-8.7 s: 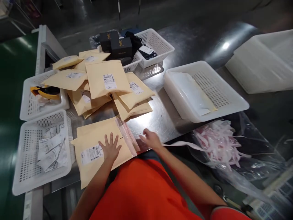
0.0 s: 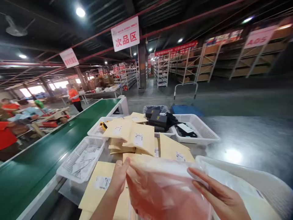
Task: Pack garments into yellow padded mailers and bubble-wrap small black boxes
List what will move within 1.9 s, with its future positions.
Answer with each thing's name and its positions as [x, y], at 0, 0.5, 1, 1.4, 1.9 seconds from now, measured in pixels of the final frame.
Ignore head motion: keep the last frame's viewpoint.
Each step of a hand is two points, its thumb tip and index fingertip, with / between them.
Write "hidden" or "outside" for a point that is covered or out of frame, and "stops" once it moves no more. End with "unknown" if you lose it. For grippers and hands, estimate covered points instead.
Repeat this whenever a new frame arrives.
pale garment in plastic bag: [165, 188] [158, 194] [158, 192] [136, 194] [144, 191]
right hand: [194, 182]/[188, 169] [192, 190]/[187, 183] [184, 178]/[184, 181] [154, 199]/[158, 207] [163, 186]/[166, 193]

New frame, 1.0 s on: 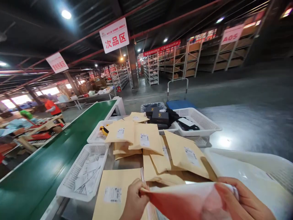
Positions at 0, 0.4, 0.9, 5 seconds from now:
yellow padded mailer: [117, 194] [117, 194] [117, 194] [119, 207]
pale garment in plastic bag: [188, 202] [163, 208] [169, 202] hidden
left hand: [151, 192]/[147, 194] [130, 170]/[130, 178] [141, 175]/[143, 185] [126, 199]/[125, 187]
right hand: [215, 181]/[214, 183] [187, 213]/outside [190, 192]/[193, 200] unknown

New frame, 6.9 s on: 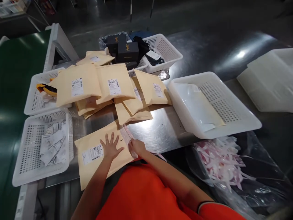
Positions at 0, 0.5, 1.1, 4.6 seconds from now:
yellow padded mailer: [103, 153] [105, 152] [104, 155] [152, 74]
pale garment in plastic bag: [199, 108] [199, 108] [199, 108] [289, 74]
left hand: [123, 147]/[118, 135] [122, 146]/[120, 136] [117, 144]/[114, 135] [152, 145]/[148, 144]
right hand: [131, 142]/[132, 143] [131, 142]/[131, 144] [123, 151]/[123, 151] unknown

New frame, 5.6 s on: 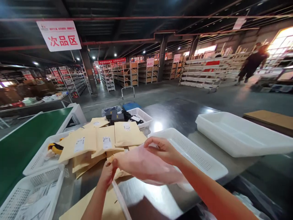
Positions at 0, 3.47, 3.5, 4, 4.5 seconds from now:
yellow padded mailer: [96, 209] outside outside outside outside
pale garment in plastic bag: [149, 166] [147, 199] [146, 199] [142, 202] [140, 197]
left hand: [116, 159]/[120, 158] [119, 218]/[121, 215] [119, 219]/[121, 217] outside outside
right hand: [148, 147]/[145, 148] [140, 177]/[142, 182] [138, 178]/[140, 183] [121, 193]/[121, 191] [111, 203]/[110, 194]

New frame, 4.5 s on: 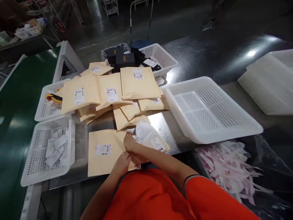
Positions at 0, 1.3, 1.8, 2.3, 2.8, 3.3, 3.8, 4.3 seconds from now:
yellow padded mailer: [109, 152] [112, 152] [105, 155] [102, 154] [98, 155] [97, 157] [100, 154] [100, 154]
adhesive backing strip: hidden hidden hidden hidden [120, 139] [123, 144] [164, 147] hidden
left hand: [127, 161]/[130, 161] [133, 164]/[135, 165] [105, 151]/[98, 143] [112, 151]/[109, 141] [114, 152]/[111, 143] [117, 154]/[113, 143] stops

